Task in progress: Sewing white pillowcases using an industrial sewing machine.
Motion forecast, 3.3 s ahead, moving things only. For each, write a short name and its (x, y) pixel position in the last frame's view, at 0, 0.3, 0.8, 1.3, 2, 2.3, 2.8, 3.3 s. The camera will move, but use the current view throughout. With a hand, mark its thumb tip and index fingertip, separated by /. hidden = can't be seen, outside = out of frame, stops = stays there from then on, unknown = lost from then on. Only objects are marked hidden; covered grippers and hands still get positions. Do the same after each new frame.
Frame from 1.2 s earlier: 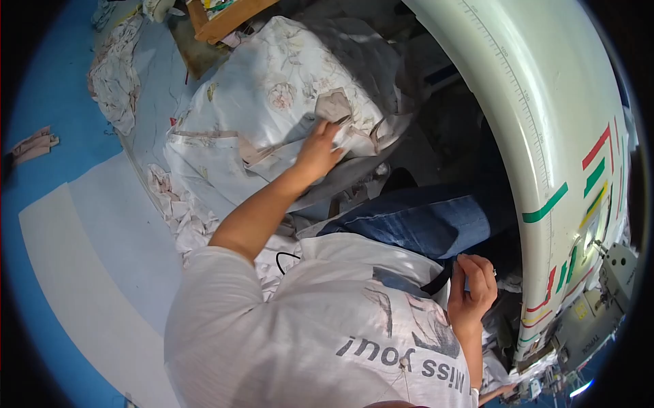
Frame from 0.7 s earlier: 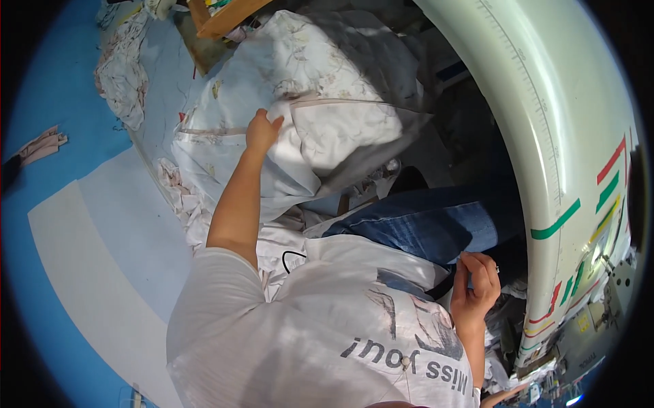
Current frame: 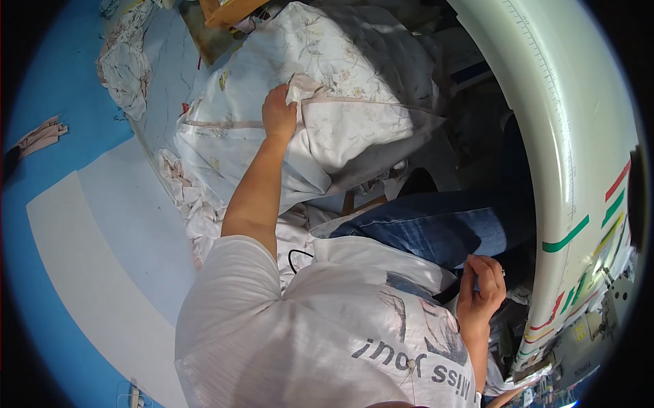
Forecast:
white floral pillowcase: (317, 138) (316, 139) (312, 136) (314, 134) (314, 135) (320, 149) (362, 191) (363, 206)
left hand: (295, 104)/(287, 89) (293, 105)/(286, 93) (299, 92)/(289, 88) (298, 85)/(296, 83) (303, 87)/(301, 82) (322, 106)/(315, 103) (390, 210)/(383, 197) (311, 198)/(307, 186)
right hand: (470, 267)/(472, 260) (472, 264)/(472, 258) (472, 266)/(470, 259) (468, 263)/(468, 258) (462, 264)/(464, 260) (450, 253)/(452, 248) (417, 211)/(422, 203) (496, 266)/(502, 263)

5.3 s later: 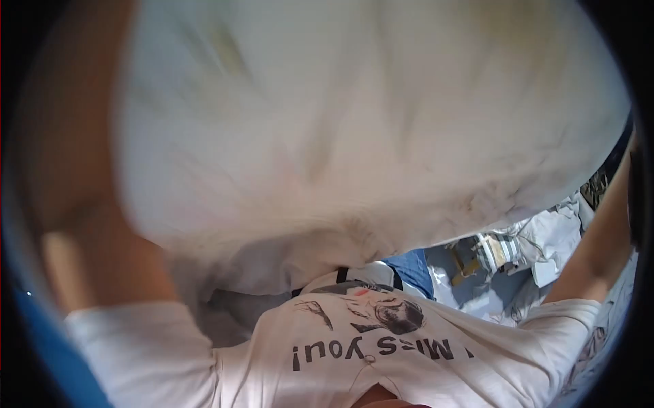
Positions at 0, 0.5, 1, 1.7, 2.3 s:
white floral pillowcase: (358, 153) (335, 226) (327, 220) (308, 229) (313, 230)
left hand: (219, 15)/(208, 10) (255, 220)/(256, 224) (253, 211)/(250, 214) (268, 201)/(265, 205) (273, 200)/(271, 206)

